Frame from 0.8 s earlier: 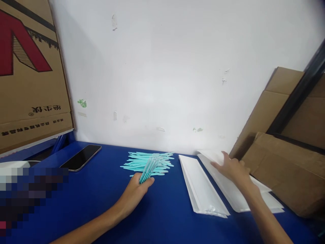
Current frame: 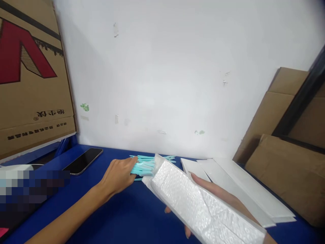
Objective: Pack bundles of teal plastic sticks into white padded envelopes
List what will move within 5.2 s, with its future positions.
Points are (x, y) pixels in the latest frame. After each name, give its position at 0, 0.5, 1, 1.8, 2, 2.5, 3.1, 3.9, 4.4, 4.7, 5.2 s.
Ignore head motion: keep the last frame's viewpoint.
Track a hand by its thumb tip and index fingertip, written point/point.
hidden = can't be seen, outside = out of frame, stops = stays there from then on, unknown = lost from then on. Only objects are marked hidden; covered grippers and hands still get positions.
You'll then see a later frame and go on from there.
bundle of teal plastic sticks: (143, 167) (144, 173) (146, 175) (144, 180) (143, 181) (142, 179) hidden hidden hidden hidden hidden
white padded envelope: (202, 210) (199, 208) (198, 211) (187, 216) (186, 218) (184, 217) (181, 213) (180, 190) (169, 197) (162, 205) (161, 215)
left hand: (130, 169)/(134, 168) (129, 165)/(137, 167) (131, 169)/(139, 168) (137, 180)/(149, 176) (136, 183)/(146, 171) (136, 179)/(149, 176) (137, 174)/(151, 169) (148, 181)/(152, 167) (168, 200)/(173, 193) (161, 184)/(164, 182) (155, 173)/(156, 168)
right hand: (188, 169)/(169, 204) (186, 172)/(164, 208) (183, 175)/(161, 208) (172, 185)/(159, 223) (170, 185)/(157, 222) (171, 183)/(154, 205) (170, 179)/(154, 194) (179, 180)/(169, 168) (170, 181)/(165, 174) (171, 180)/(164, 175) (173, 175)/(171, 182)

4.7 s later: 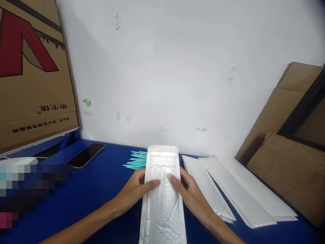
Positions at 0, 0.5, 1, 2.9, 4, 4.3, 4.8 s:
white padded envelope: (163, 200) (161, 209) (161, 215) hidden (211, 185) stops
left hand: (163, 179)/(165, 178) (156, 169)/(157, 164) (155, 173)/(156, 171) (161, 185)/(166, 187) (152, 179)/(156, 179) (146, 172)/(147, 163) (142, 170)/(147, 166)
right hand: (172, 176)/(165, 171) (174, 171)/(172, 178) (174, 174)/(170, 173) unknown

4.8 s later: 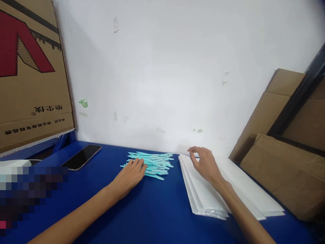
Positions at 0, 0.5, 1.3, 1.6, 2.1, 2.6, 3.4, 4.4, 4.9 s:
bundle of teal plastic sticks: (147, 173) (149, 177) (156, 177) (157, 182) (154, 191) (139, 173) (152, 190) stops
left hand: (139, 172)/(145, 167) (133, 182)/(143, 175) (151, 184)/(156, 181) (153, 189)/(156, 188) (154, 191)/(154, 197) (152, 168)/(146, 183) (160, 179)/(160, 197) (162, 182)/(163, 202) (162, 185)/(160, 202)
right hand: (192, 153)/(188, 153) (183, 159)/(178, 159) (174, 166)/(166, 155) (168, 172)/(160, 160) (162, 181)/(157, 163) (165, 180)/(162, 163) (162, 173)/(157, 181) (160, 175)/(159, 179) (157, 178)/(156, 180)

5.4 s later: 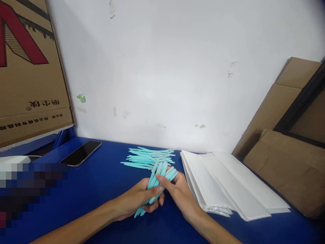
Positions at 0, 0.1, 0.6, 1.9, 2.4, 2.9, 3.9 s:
bundle of teal plastic sticks: (154, 187) (154, 187) (154, 185) (139, 179) (141, 173) (141, 167) hidden
left hand: (165, 185)/(162, 203) (165, 185)/(163, 203) (164, 181)/(158, 195) (138, 183)/(135, 184) (151, 169)/(148, 175) (155, 169)/(144, 181) unknown
right hand: (160, 174)/(159, 179) (159, 174)/(159, 179) (160, 174)/(157, 172) (164, 173)/(161, 169) (169, 168)/(166, 163) (162, 185)/(164, 160) (215, 172)/(222, 167)

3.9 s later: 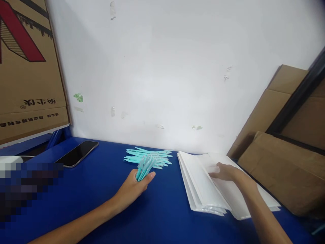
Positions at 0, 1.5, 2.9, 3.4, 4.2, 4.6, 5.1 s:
bundle of teal plastic sticks: hidden (138, 168) (136, 173) (139, 167) (139, 161) (163, 136) hidden
white padded envelope: (229, 184) (193, 202) (165, 213) (165, 212) (162, 201) (168, 182) (157, 193)
right hand: (211, 173)/(217, 168) (183, 185)/(160, 184) (152, 196)/(144, 185) (154, 186)/(147, 180) (153, 186)/(149, 177) (172, 171)/(170, 157) (161, 177)/(156, 171)

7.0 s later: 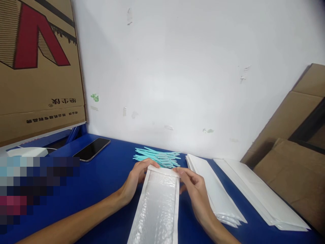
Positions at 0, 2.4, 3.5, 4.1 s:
white padded envelope: (157, 211) hidden (214, 189) (214, 188)
left hand: (152, 161)/(158, 170) (160, 177)/(163, 182) (156, 174)/(159, 176) (149, 165)/(155, 151)

